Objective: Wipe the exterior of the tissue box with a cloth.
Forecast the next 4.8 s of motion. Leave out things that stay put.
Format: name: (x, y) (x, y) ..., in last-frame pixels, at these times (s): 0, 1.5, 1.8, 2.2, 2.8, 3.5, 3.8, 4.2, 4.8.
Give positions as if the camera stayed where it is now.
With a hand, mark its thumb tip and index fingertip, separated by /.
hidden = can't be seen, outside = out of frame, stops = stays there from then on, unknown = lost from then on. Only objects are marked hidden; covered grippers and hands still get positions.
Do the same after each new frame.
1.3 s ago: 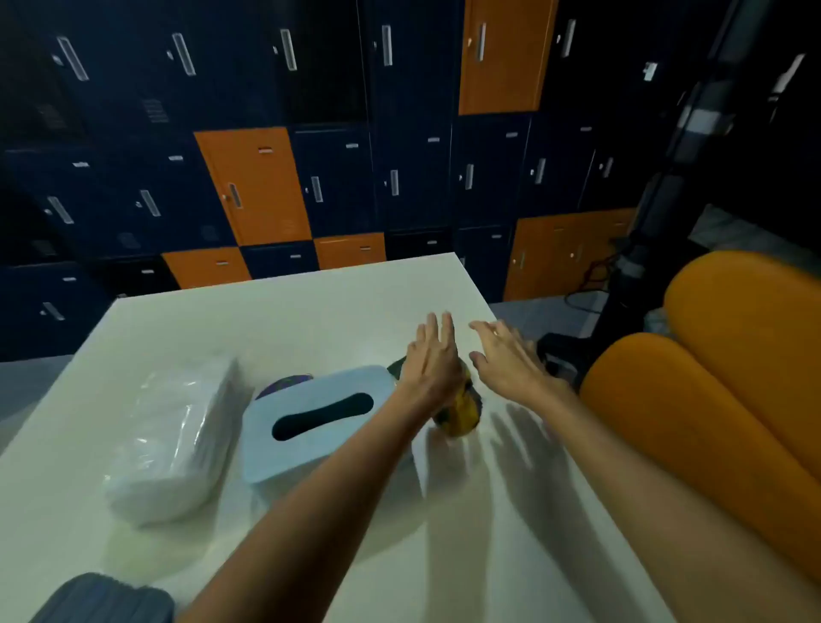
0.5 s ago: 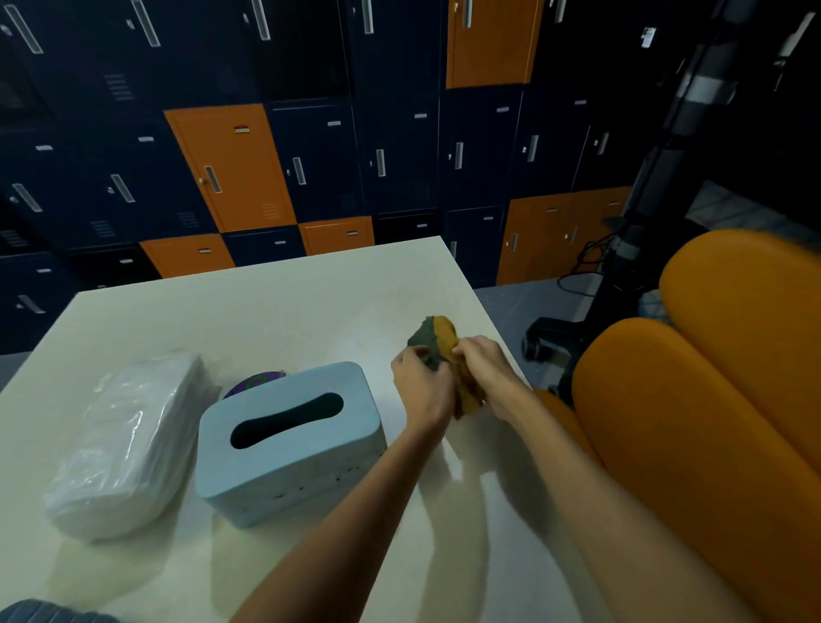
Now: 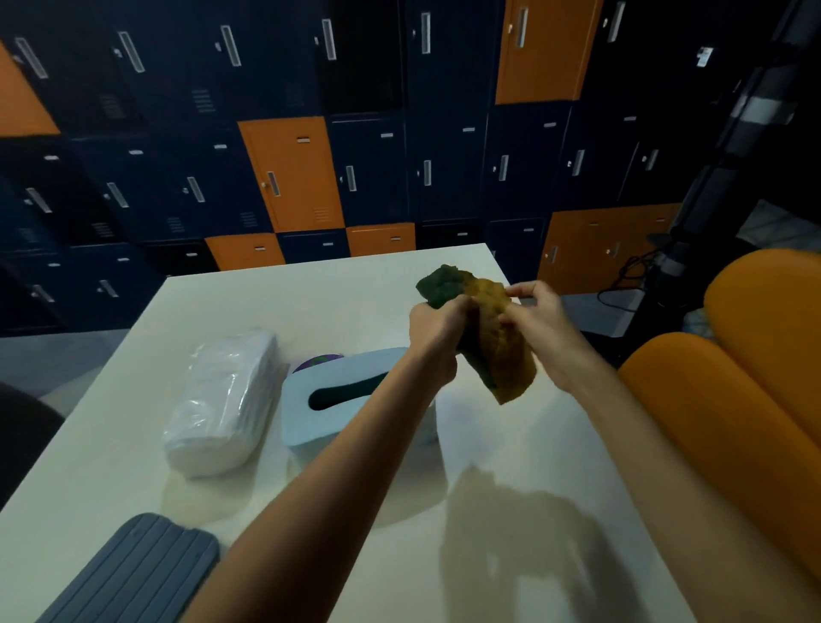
green and yellow cloth: (489, 331) (363, 355) (370, 354) (360, 395) (377, 399) (372, 349) (327, 375) (308, 365) (277, 380)
light blue tissue box: (349, 409) (362, 409) (364, 408) (362, 408) (363, 408) (362, 407) (360, 408) (365, 406) (364, 401)
left hand: (473, 298)/(461, 303) (343, 435)/(320, 358) (345, 436)/(322, 359) (344, 435)/(326, 361) (344, 435)/(325, 362) (345, 435)/(324, 362) (345, 435)/(323, 360) (349, 434)/(321, 358) (323, 448)/(308, 372)
right hand: (494, 305)/(500, 290) (386, 372)/(373, 350) (392, 359)/(383, 342) (391, 412)/(379, 389) (410, 419)/(399, 390) (398, 357)/(394, 346) (357, 382)/(344, 361) (339, 366)/(329, 352) (311, 383)/(297, 368)

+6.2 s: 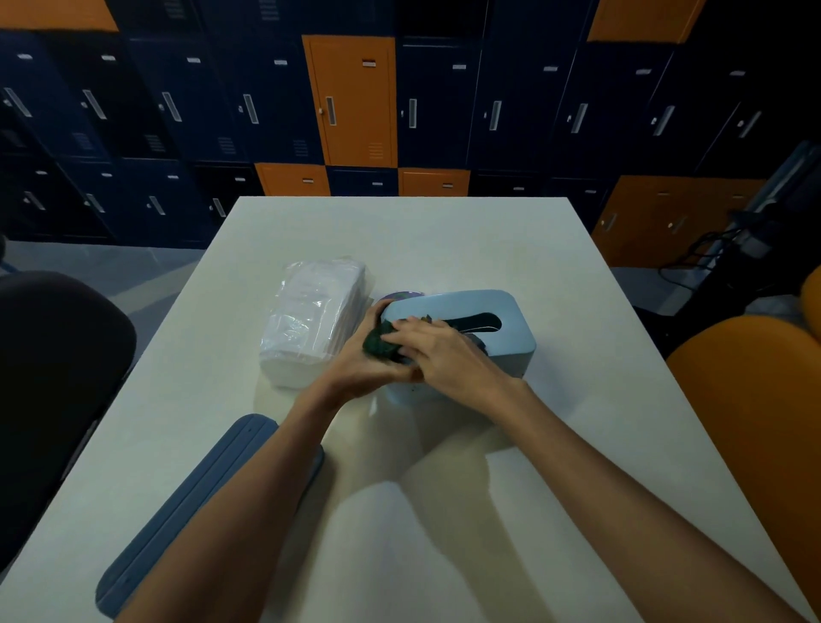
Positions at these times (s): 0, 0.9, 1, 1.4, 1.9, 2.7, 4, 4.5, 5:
green and yellow cloth: (384, 342) (469, 342) (478, 337) (497, 304) (382, 304) (386, 310) (399, 319) (406, 308) (408, 320)
left hand: (424, 377)/(419, 305) (432, 373)/(417, 299) (430, 374)/(416, 300) (429, 374)/(415, 301) (433, 376)/(408, 300) (435, 375)/(414, 302) (440, 297)/(424, 270) (412, 298)/(397, 277) (414, 325)/(397, 293)
right hand: (405, 344)/(386, 329) (505, 371)/(477, 340) (505, 364)/(487, 335) (515, 326)/(503, 299) (400, 313)/(383, 291) (411, 322)/(383, 299) (466, 300)/(464, 280) (465, 302)/(461, 284) (465, 303)/(462, 288)

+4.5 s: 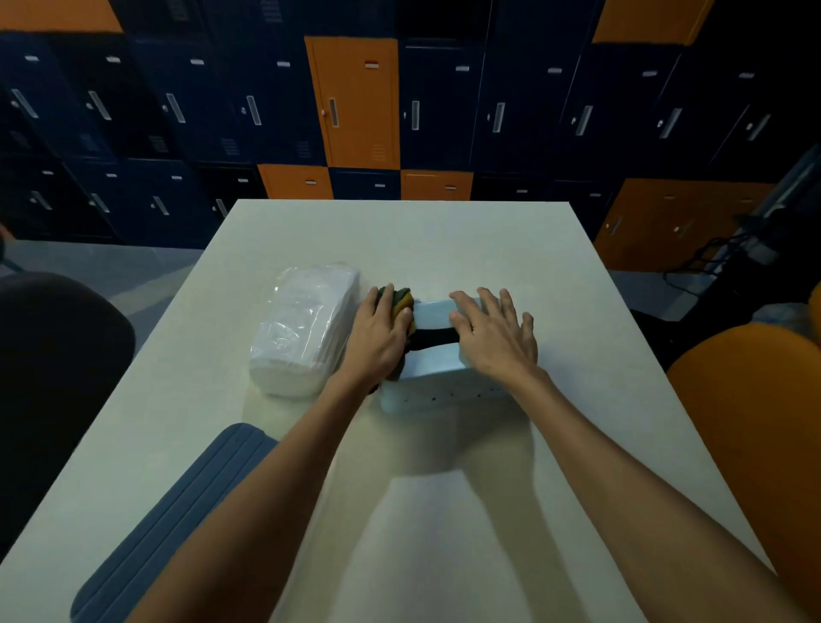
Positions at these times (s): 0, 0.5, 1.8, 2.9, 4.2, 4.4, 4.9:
green and yellow cloth: (399, 316) (400, 329) (395, 312) (333, 351) (388, 362) (398, 339) (417, 355)
light blue tissue box: (449, 355) (449, 354) (443, 354) (476, 370) (481, 363) stops
left hand: (404, 307)/(390, 284) (405, 334)/(389, 301) (404, 313)/(400, 291) (300, 295)/(324, 295) (388, 324)/(371, 317) (404, 342)/(387, 311) (402, 328)/(403, 311)
right hand: (458, 311)/(456, 292) (459, 312)/(456, 296) (461, 312)/(456, 297) (472, 321)/(505, 304) (455, 302)/(454, 279) (455, 304)/(451, 280) (454, 305)/(447, 279)

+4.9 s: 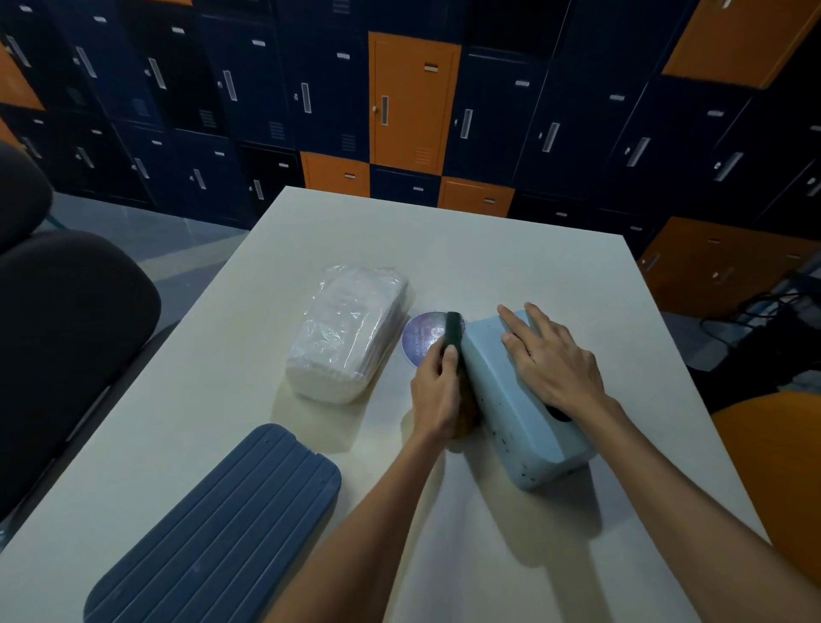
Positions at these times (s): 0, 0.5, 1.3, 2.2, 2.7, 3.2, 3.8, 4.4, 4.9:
green and yellow cloth: (462, 379) (476, 379) (461, 400) (489, 431) (491, 437) (469, 415) (502, 431) (501, 456) (501, 462)
left hand: (450, 348)/(452, 330) (462, 345)/(477, 312) (446, 359)/(464, 332) (467, 393)/(478, 349) (469, 400)/(476, 355) (453, 374)/(472, 342) (478, 394)/(484, 347) (480, 411)/(481, 366) (479, 409)/(490, 372)

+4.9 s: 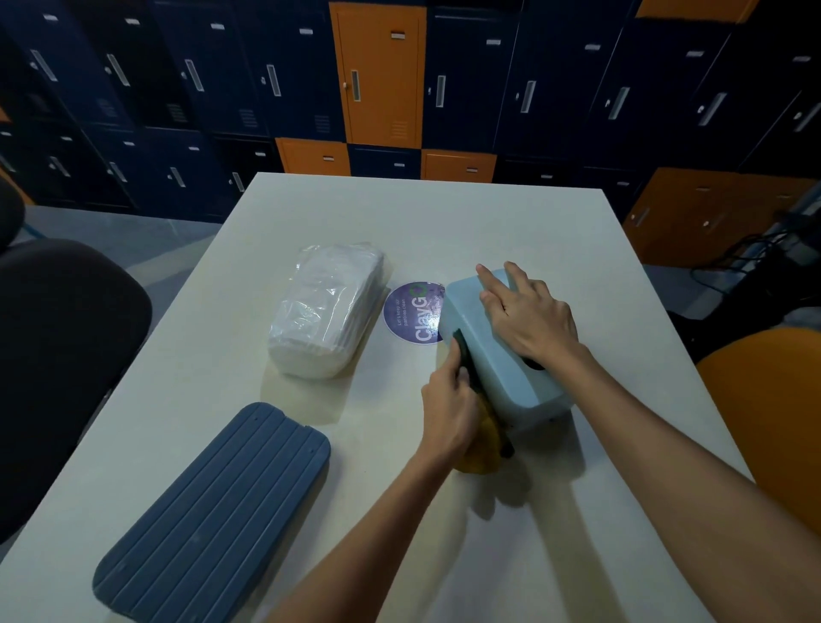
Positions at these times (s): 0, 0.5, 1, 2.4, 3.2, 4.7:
green and yellow cloth: (482, 417) (475, 394) (482, 378) (477, 401) (471, 402) (445, 393)
left hand: (458, 369)/(467, 333) (449, 353)/(450, 311) (463, 335)/(466, 295) (453, 346)/(448, 318) (447, 348)/(455, 341) (426, 347)/(431, 321)
right hand: (488, 291)/(483, 263) (487, 291)/(483, 264) (486, 290)/(483, 263) (488, 290)/(484, 263) (488, 290)/(484, 263) (515, 307)/(507, 285)

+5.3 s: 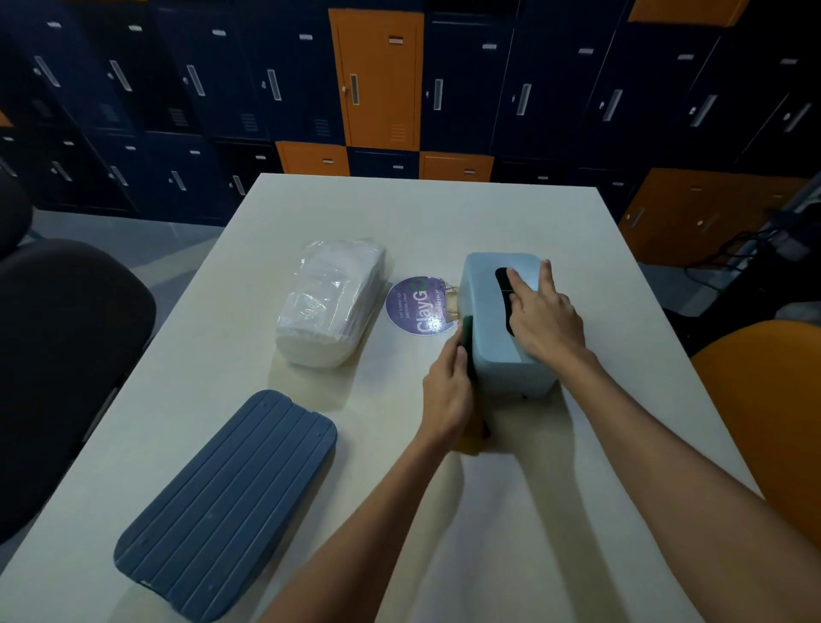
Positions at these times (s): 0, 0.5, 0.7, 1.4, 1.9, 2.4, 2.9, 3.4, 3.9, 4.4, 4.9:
green and yellow cloth: (473, 398) (475, 390) (461, 367) (465, 356) (474, 401) (488, 417) (467, 384) (463, 367) (478, 378) (431, 379) (416, 376)
left hand: (457, 346)/(464, 320) (457, 337)/(467, 311) (450, 320)/(463, 308) (452, 304)/(466, 297) (449, 349)/(464, 345) (452, 364)/(459, 351) (450, 336)/(459, 328) (452, 318)/(463, 304) (461, 338)/(470, 312) (410, 342)/(429, 336) (392, 340)/(405, 332)
right hand: (516, 293)/(513, 266) (514, 294)/(513, 266) (516, 294)/(513, 267) (515, 294)/(513, 265) (516, 293)/(514, 266) (518, 294)/(517, 265) (517, 294)/(517, 266) (517, 294)/(514, 266) (517, 290)/(517, 264) (476, 332)/(504, 346) (505, 284)/(522, 268)

